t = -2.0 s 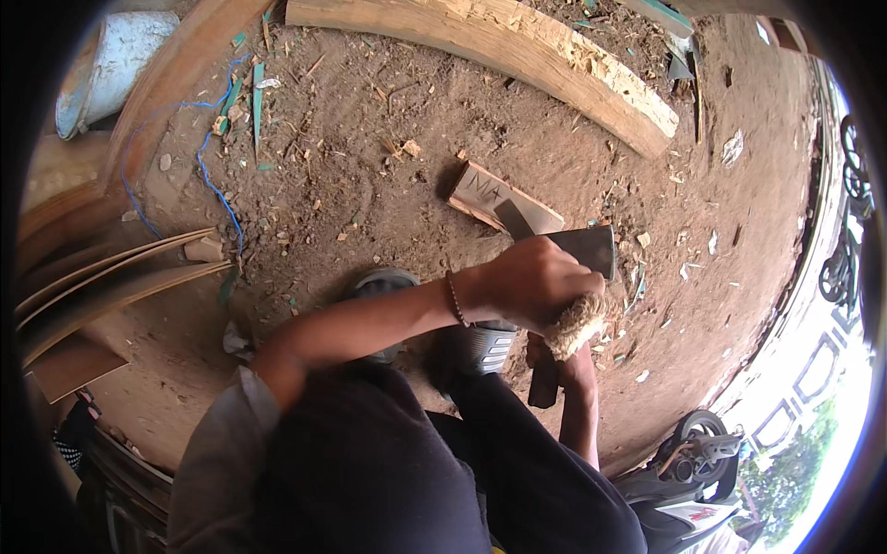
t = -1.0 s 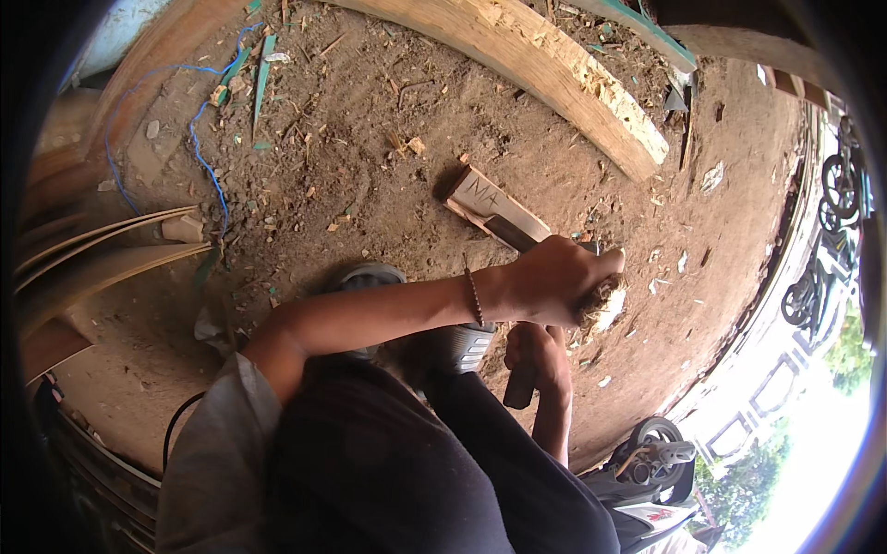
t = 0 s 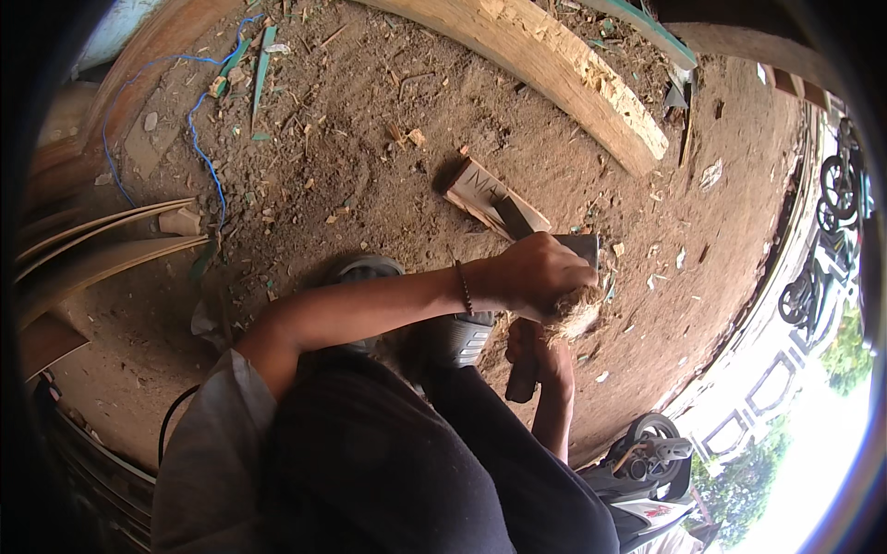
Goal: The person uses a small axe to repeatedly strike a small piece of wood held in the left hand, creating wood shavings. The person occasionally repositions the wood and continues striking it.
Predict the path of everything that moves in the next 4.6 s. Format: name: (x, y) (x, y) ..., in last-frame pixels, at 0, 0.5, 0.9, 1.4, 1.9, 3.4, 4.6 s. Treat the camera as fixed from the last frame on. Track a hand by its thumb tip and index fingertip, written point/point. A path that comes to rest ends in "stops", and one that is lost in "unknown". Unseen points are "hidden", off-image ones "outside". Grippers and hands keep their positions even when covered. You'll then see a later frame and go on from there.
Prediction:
small axe: (541, 305) (541, 305) (539, 306) (540, 305) (541, 306) (768, 458) (741, 451)
chisel with frayed wooden handle: (550, 265) (550, 262) (550, 259) (550, 258) (551, 258) (557, 242) (562, 233)
left hand: (574, 308)/(585, 288) (569, 300)/(590, 281) (569, 298)/(587, 280) (566, 298)/(586, 276) (568, 302)/(587, 279) (571, 268)/(600, 244) (588, 254)/(599, 238)
right hand: (524, 317)/(516, 329) (521, 315)/(516, 330) (517, 324)/(514, 329) (518, 320)/(516, 331) (518, 314)/(514, 335) (716, 411)/(696, 404) (697, 413)/(675, 416)

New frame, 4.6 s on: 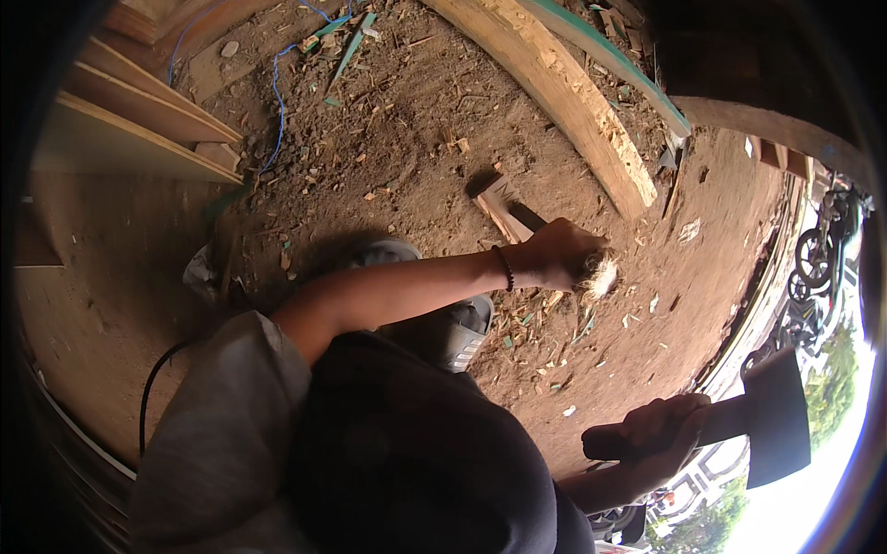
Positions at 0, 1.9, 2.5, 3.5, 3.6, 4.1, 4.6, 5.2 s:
small axe: (728, 421) (530, 339) (530, 334) (531, 337) (531, 337) (531, 332) (741, 419) (746, 450)
left hand: (585, 269)/(596, 257) (599, 289)/(604, 265) (598, 289)/(605, 265) (605, 290)/(609, 269) (607, 288)/(608, 269) (596, 291)/(608, 266) (592, 286)/(602, 263) (590, 277)/(602, 258)
right hand: (684, 391)/(664, 399) (513, 344)/(512, 360) (513, 340)/(510, 357) (513, 346)/(515, 363) (514, 347)/(515, 364) (515, 342)/(514, 358) (694, 388)/(678, 389) (688, 389)/(675, 389)

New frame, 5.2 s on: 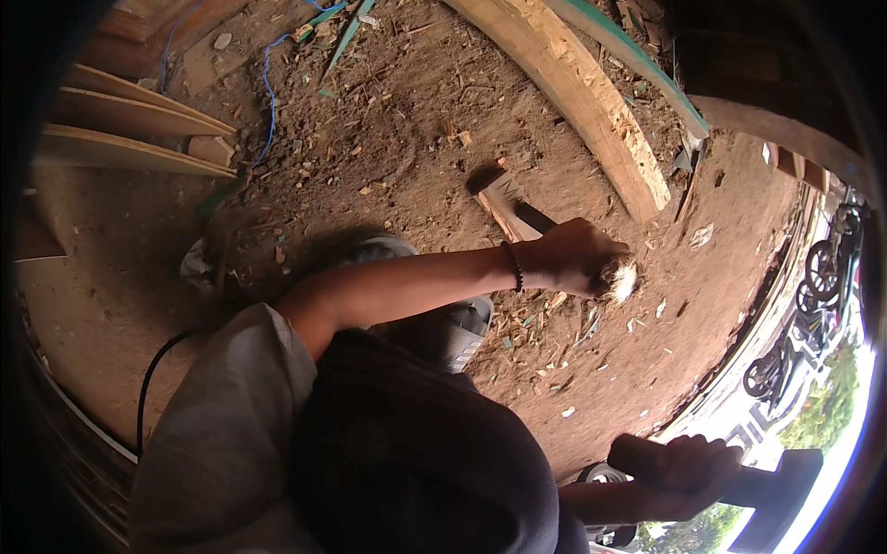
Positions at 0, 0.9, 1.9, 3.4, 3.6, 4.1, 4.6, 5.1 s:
small axe: (737, 485) (527, 335) (522, 340) (528, 344) (590, 359) (605, 386) (618, 377) (583, 375)
chisel with frayed wooden handle: (579, 251) (546, 123) (563, 278) (561, 275) (564, 274) (565, 265) (568, 265) (599, 283)
left hand: (595, 283)/(609, 264) (590, 113)/(566, 126) (569, 303)/(597, 299) (572, 296)/(599, 287) (581, 297)/(597, 286) (588, 305)/(599, 276) (590, 297)/(608, 279) (609, 309)/(632, 290)
right hand: (686, 414)/(673, 412) (505, 345)/(503, 356) (504, 349)/(500, 361) (510, 350)/(507, 363) (560, 362)/(557, 374) (553, 381)/(554, 395) (576, 376)/(569, 383) (549, 377)/(546, 396)

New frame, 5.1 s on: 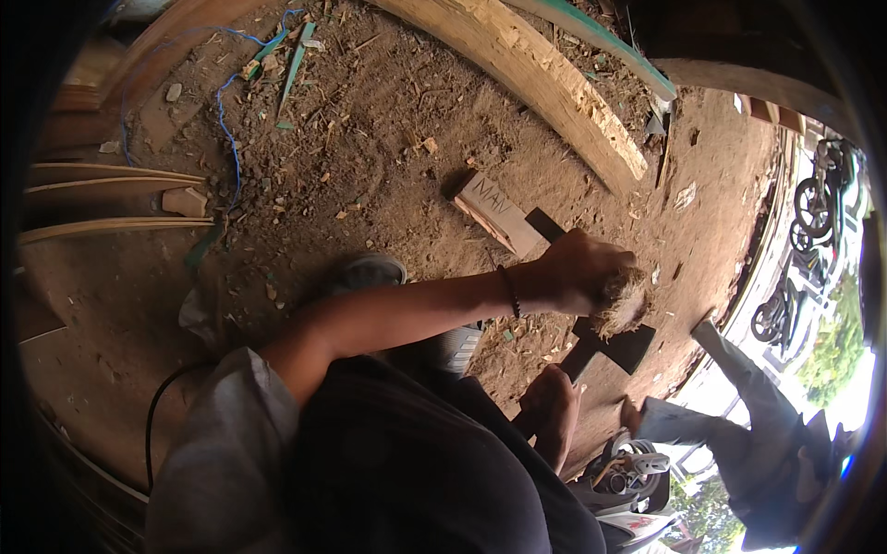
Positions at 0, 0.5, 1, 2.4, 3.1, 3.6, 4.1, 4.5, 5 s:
small axe: (586, 357) (576, 357) (574, 355) (737, 465) (559, 344) (508, 349) (518, 342) stops
chisel with frayed wooden handle: (586, 267) (557, 259) (556, 257) (563, 251) (499, 110) (546, 283) (556, 276) (553, 267) (557, 260)
left hand: (601, 291)/(621, 269) (578, 280)/(597, 259) (582, 278)/(598, 255) (585, 270)/(598, 252) (522, 66)/(502, 88) (580, 306)/(568, 294) (577, 302)/(588, 291) (569, 294)/(588, 280) (586, 287)/(591, 265)
right hand: (553, 365)/(553, 383) (544, 367)/(544, 384) (544, 367)/(544, 382) (639, 404)/(645, 397) (532, 351)/(533, 365) (493, 347)/(494, 357) (496, 350)/(496, 362) stops

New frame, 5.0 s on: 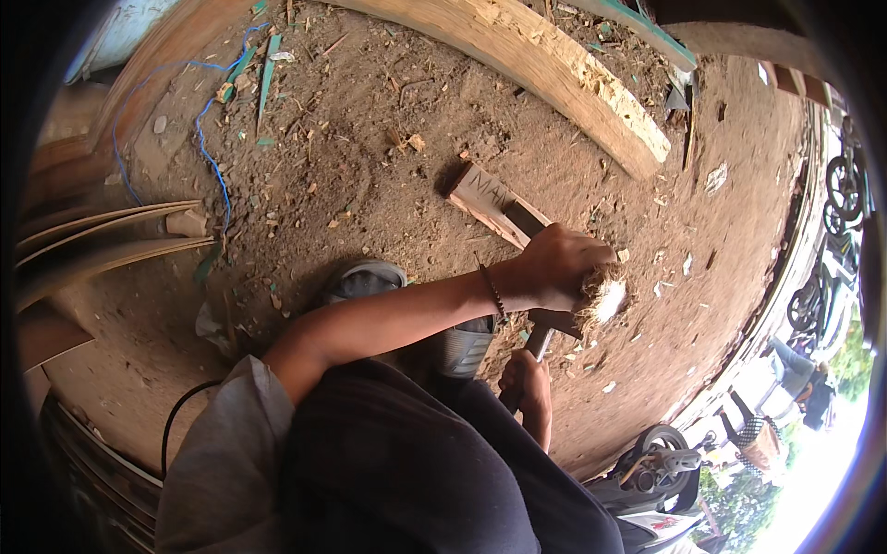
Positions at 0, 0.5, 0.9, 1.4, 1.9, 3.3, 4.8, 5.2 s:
small axe: (541, 338) (736, 428) (698, 387) (656, 358) (557, 354) (535, 347) (603, 359) (747, 463)
chisel with frayed wooden handle: (565, 260) (573, 257) (575, 245) (577, 241) (505, 80) (530, 171) (567, 252) (573, 249)
left hand: (600, 290)/(604, 266) (595, 279)/(602, 267) (598, 269)/(610, 254) (614, 268)/(617, 242) (547, 25)/(524, 50) (569, 149)/(542, 175) (602, 275)/(604, 261) (591, 263)/(611, 254)
right hand: (517, 351)/(518, 362) (642, 407)/(644, 391) (635, 407)/(635, 408) (598, 377)/(599, 378) (528, 364)/(528, 376) (512, 360)/(512, 371) (573, 366)/(570, 376) (685, 417)/(679, 422)

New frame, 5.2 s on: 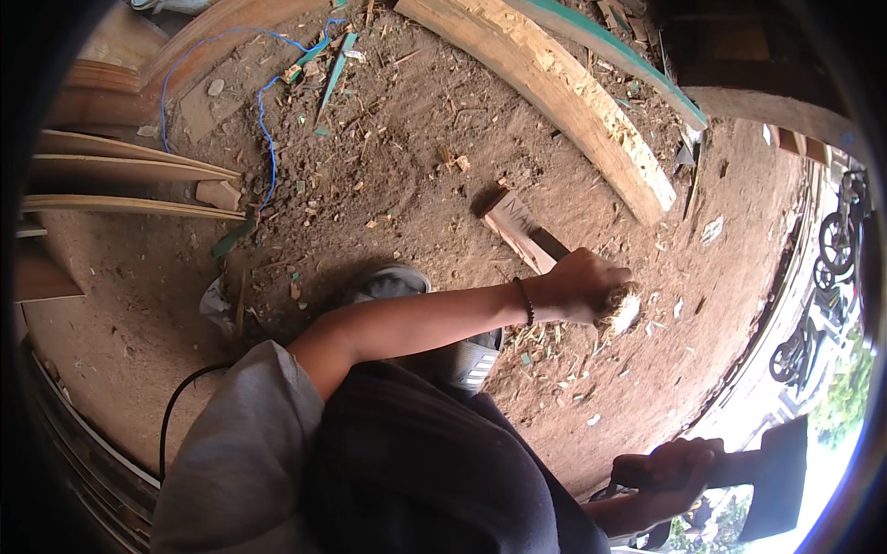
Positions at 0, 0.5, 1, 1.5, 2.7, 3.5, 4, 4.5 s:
small axe: (735, 471) (737, 458) (708, 421) (705, 423) (634, 405) (557, 361) (561, 354) (561, 354)
chisel with frayed wooden handle: (585, 278) (591, 275) (593, 280) (591, 280) (578, 280) (464, 194) (458, 250) (450, 266)
left hand: (599, 292)/(618, 285) (615, 298)/(615, 289) (624, 300)/(618, 295) (620, 304)/(614, 301) (609, 312)/(603, 304) (482, 220)/(499, 210) (474, 269)/(532, 248) (479, 291)/(521, 236)
right hand: (676, 431)/(671, 437) (671, 428)/(664, 426) (677, 418)/(671, 422) (676, 412)/(671, 416) (627, 398)/(620, 409) (535, 367)/(533, 371) (554, 325)/(559, 319) (517, 273)/(555, 248)

